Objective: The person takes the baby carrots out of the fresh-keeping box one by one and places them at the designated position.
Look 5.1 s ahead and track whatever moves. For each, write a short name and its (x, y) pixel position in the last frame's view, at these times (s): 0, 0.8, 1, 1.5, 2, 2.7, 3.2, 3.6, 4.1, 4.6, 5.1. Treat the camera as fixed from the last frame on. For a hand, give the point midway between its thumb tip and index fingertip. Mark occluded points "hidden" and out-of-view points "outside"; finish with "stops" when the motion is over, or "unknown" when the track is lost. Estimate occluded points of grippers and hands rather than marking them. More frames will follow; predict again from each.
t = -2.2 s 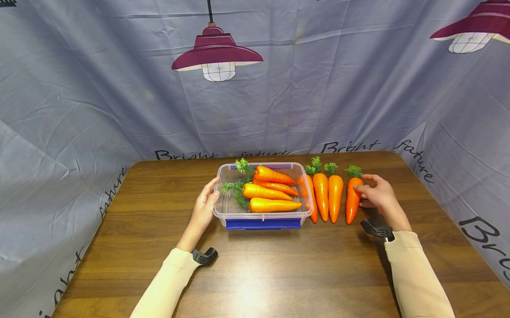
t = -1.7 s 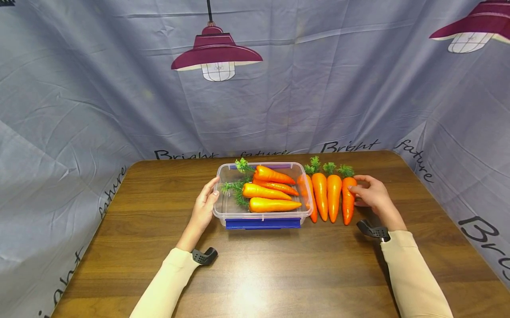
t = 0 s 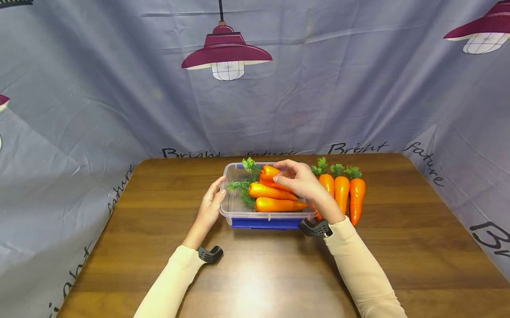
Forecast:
orange carrot with green top: (278, 205) (275, 206) (274, 207) (274, 208) (275, 209) (275, 208) (275, 208) (275, 207) (272, 206) (274, 189) (313, 173)
right hand: (280, 174) (276, 203) (276, 207) (276, 209) (278, 212) (275, 209) (276, 209) (274, 208) (271, 205) (275, 180) (322, 158)

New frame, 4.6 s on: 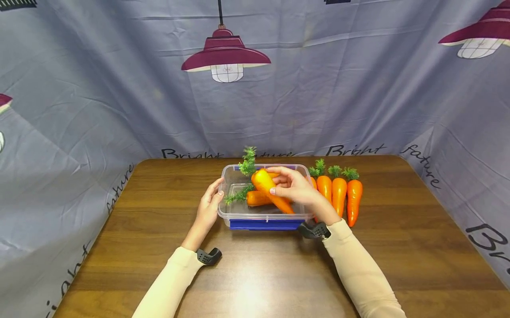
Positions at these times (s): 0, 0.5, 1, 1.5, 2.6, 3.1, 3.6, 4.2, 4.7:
orange carrot with green top: (272, 190) (311, 174) (341, 182) (368, 192) (370, 201) stops
right hand: (273, 181) (319, 159) (352, 167) (377, 178) (381, 190) (383, 189) (379, 188) (384, 188) (380, 189)

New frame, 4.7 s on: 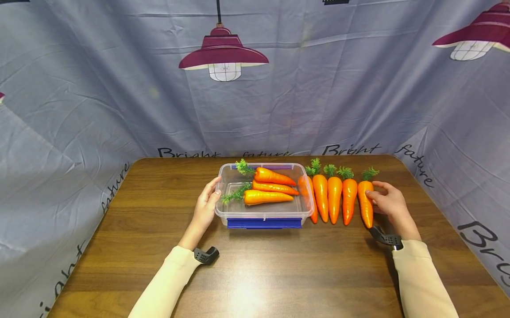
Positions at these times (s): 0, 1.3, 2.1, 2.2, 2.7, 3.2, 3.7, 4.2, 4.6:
right hand: (375, 187) (382, 171) (293, 161) (281, 166) (261, 182) (263, 191) (260, 204) stops

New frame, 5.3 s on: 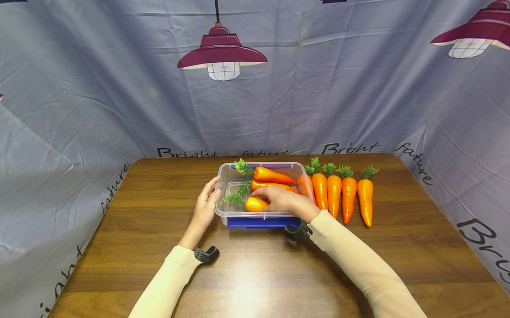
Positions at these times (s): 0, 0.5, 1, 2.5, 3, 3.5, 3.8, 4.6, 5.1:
orange carrot with green top: (264, 205) (263, 204) (258, 199) (381, 182) (386, 197) (382, 201) stops
right hand: (263, 204) (262, 202) (257, 194) (390, 167) (396, 183) (393, 190) (393, 190) (395, 189) (394, 178)

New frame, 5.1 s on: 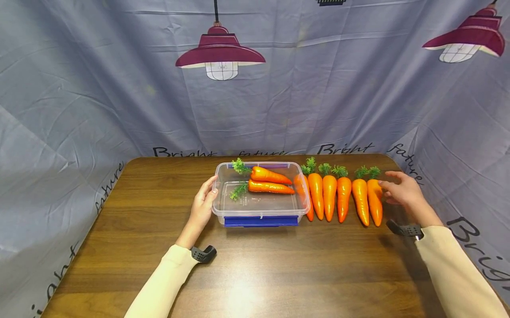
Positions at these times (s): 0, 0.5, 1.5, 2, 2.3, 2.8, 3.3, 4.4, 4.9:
orange carrot with green top: (269, 176) (269, 176) (266, 181) (265, 186) (265, 186) (265, 187) (269, 178) (353, 176) (387, 188)
right hand: (387, 178) (320, 154) (266, 178) (262, 184) (262, 184) (259, 184) (264, 171) (355, 162) (391, 175)

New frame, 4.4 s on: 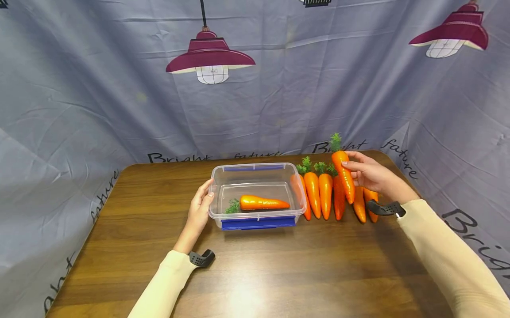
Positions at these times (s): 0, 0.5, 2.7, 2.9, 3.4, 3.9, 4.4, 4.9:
orange carrot with green top: (344, 174) (379, 184) (381, 194) stops
right hand: (349, 160) (385, 171) (401, 178) (395, 165) (331, 149) (269, 168) (253, 190) (252, 201)

